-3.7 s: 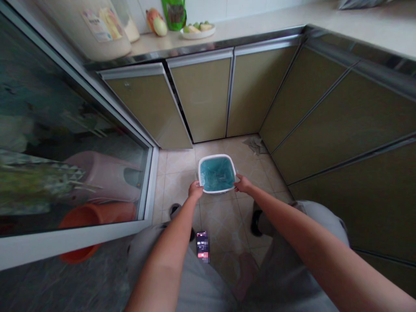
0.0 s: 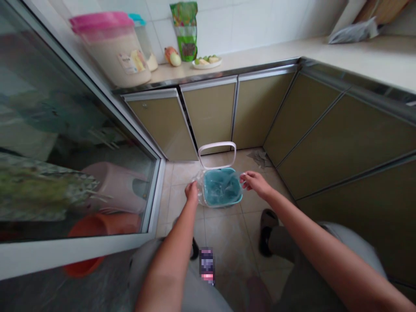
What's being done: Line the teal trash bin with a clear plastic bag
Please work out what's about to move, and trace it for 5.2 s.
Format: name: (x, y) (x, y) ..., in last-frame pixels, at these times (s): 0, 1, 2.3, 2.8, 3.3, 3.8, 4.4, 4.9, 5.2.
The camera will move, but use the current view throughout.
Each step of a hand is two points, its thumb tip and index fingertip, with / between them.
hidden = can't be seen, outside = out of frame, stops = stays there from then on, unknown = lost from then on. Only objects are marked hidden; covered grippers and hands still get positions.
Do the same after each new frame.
clear plastic bag: (220, 187) (277, 306) (240, 251) (233, 233) (229, 224) (225, 220) (225, 216) (223, 216) (226, 220)
white hinged rim of the teal trash bin: (217, 155) (217, 155) (217, 155) (217, 155) (217, 155) (217, 155) (217, 156) (219, 180) (219, 186)
left hand: (195, 181)/(198, 184) outside/(146, 309) (204, 204)/(204, 204) (201, 199)/(199, 199) (197, 201)/(193, 193) (199, 196)/(197, 190) (201, 204)/(204, 196) (203, 208)/(204, 200) (202, 207)/(203, 200)
right hand: (239, 175)/(241, 180) outside (267, 198)/(268, 200) (259, 195)/(261, 197) (258, 198)/(261, 201) (264, 196)/(269, 200) (230, 151)/(230, 139) (238, 189)/(238, 188) (238, 203)/(235, 199)

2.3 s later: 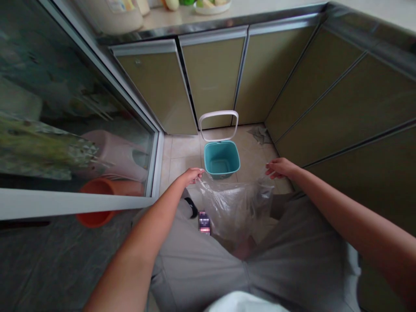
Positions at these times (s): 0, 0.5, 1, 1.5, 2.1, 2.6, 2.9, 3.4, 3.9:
clear plastic bag: (235, 208) (230, 196) (226, 189) (224, 184) (224, 182) (222, 181) (225, 185) (230, 193) (230, 191)
white hinged rim of the teal trash bin: (218, 126) (218, 126) (218, 126) (218, 126) (218, 127) (219, 150) (219, 157) stops
left hand: (204, 171)/(204, 172) (201, 167)/(199, 167) (197, 170)/(194, 162) (199, 164)/(197, 159) (201, 171)/(204, 165) (203, 175)/(204, 169) (202, 174)/(203, 168) (220, 175)/(208, 179) (222, 184)/(210, 191)
right hand: (264, 166)/(264, 168) (256, 165)/(258, 166) (255, 167)/(258, 170) (261, 165)/(265, 169) (232, 121)/(233, 108) (237, 158)/(238, 157) (236, 172)/(233, 169) (251, 185)/(259, 192) (249, 189)/(255, 195)

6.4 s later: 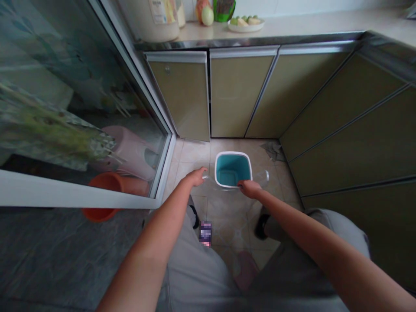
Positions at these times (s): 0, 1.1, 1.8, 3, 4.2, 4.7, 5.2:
clear plastic bag: (233, 198) (231, 200) (232, 198) (234, 202) (239, 218) (253, 245) (284, 306)
white hinged rim of the teal trash bin: (233, 170) (232, 156) (233, 135) (237, 139) stops
left hand: (206, 182)/(208, 173) (205, 186)/(210, 185) (207, 183)/(211, 183) (211, 179)/(212, 177) (212, 163)/(209, 169) unknown
right hand: (242, 188)/(238, 187) (247, 162)/(244, 161) (241, 124)/(242, 124) (259, 183)/(269, 186) (280, 173)/(282, 178) unknown

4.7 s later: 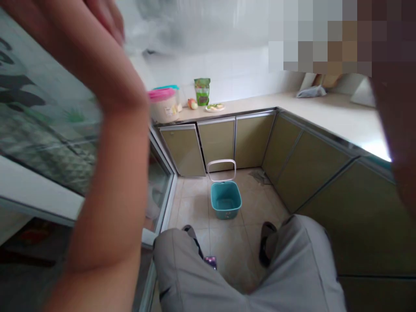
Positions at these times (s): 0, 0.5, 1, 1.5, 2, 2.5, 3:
clear plastic bag: (232, 229) (240, 242) (235, 191) (229, 177) (228, 174) (223, 182) (226, 187)

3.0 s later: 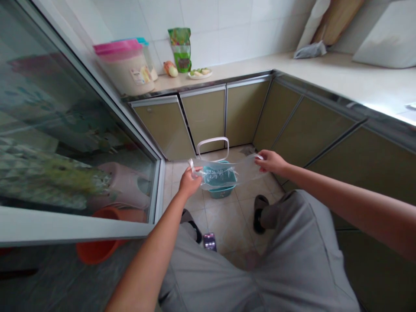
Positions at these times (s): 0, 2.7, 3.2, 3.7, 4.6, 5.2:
clear plastic bag: (222, 172) (216, 162) (220, 164) (221, 173) (221, 176) (220, 178)
left hand: (200, 177)/(201, 167) (205, 162)/(206, 164) (210, 166)/(211, 166) (207, 169)/(208, 168) (210, 184)/(213, 183) (208, 185)/(209, 185)

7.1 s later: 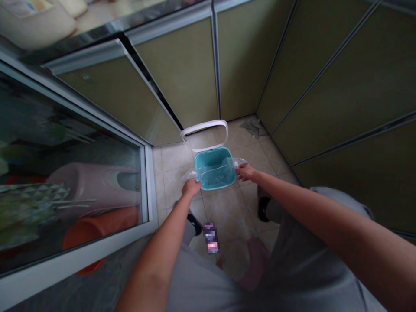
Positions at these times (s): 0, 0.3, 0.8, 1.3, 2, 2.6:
white hinged rim of the teal trash bin: (205, 136) (205, 136) (209, 151) (206, 135) stops
left hand: (200, 182)/(199, 185) (196, 169)/(196, 177) (196, 156)/(198, 157) (192, 151)/(189, 143) (191, 153)/(191, 147) (197, 168)/(198, 167)
right hand: (234, 170)/(235, 172) (235, 164)/(236, 169) (230, 150)/(231, 150) (226, 145)/(226, 137) (224, 142)/(226, 135) (236, 168)/(231, 162)

